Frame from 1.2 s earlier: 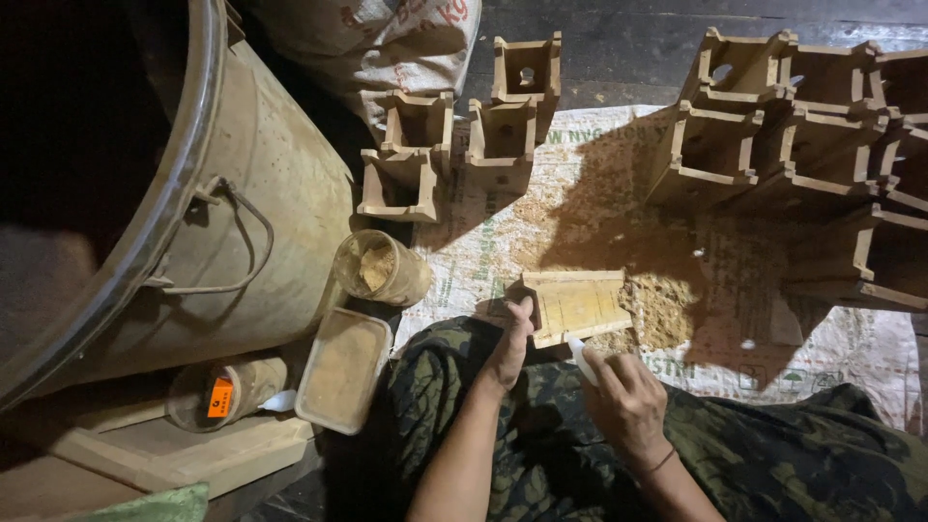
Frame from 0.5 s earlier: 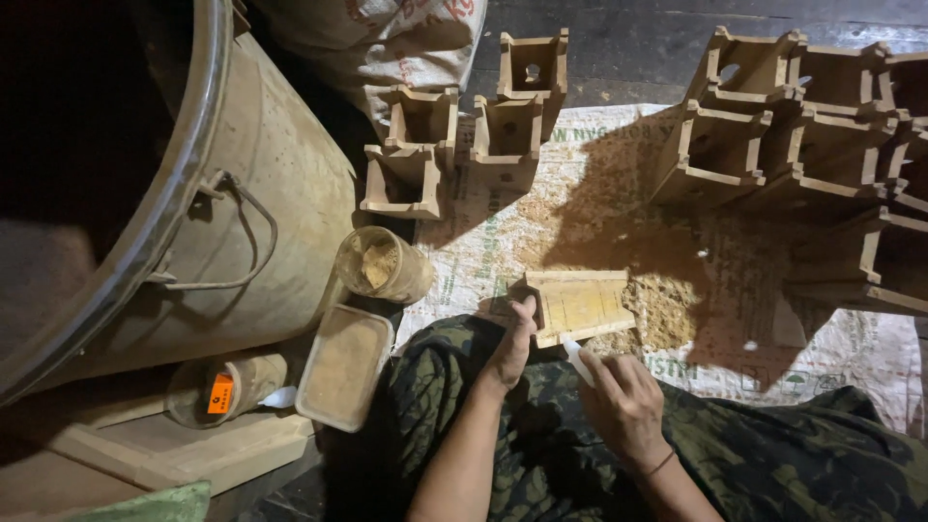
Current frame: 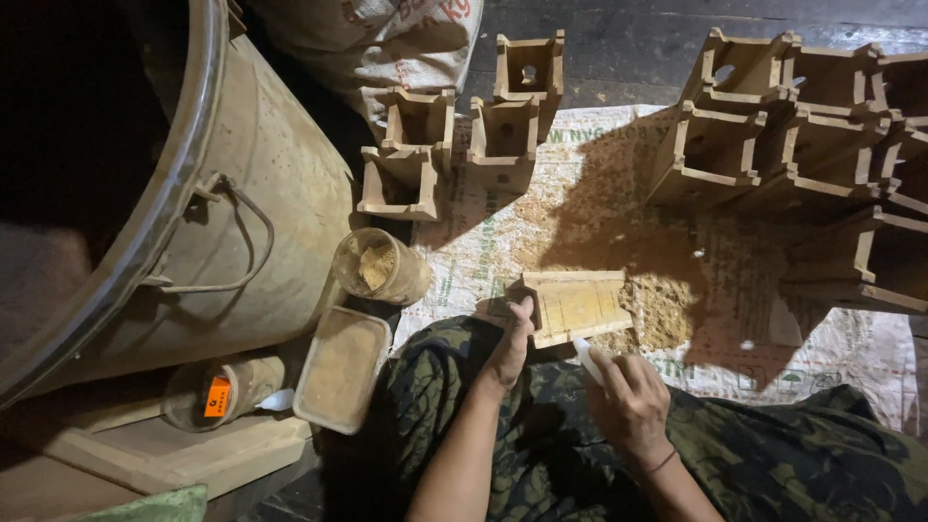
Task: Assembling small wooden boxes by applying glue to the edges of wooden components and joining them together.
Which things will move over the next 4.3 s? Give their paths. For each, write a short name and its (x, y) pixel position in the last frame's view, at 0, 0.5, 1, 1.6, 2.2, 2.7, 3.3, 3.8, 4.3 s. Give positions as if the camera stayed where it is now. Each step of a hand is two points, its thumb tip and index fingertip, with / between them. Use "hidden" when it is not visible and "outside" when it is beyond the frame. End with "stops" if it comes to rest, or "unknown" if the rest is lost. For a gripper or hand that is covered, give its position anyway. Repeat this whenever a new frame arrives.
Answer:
small white glue bottle: (592, 362) (602, 358) (617, 355) (633, 350) (658, 344) (626, 341) (615, 342) (600, 351) (594, 351)
left hand: (513, 304)/(530, 293) (512, 307)/(529, 295) (518, 301)/(552, 284) (512, 305)/(525, 295) (518, 301)/(545, 284) (529, 310)/(516, 289) (527, 313)/(520, 295) (531, 315)/(547, 306) (537, 328)/(533, 311)
right hand: (590, 365)/(591, 352) (603, 359)/(603, 351) (615, 354)/(618, 345) (628, 348)/(635, 344) (649, 347)/(664, 342) (617, 350)/(629, 339) (608, 342)/(623, 332) (588, 348)/(594, 341) (588, 346)/(598, 340)

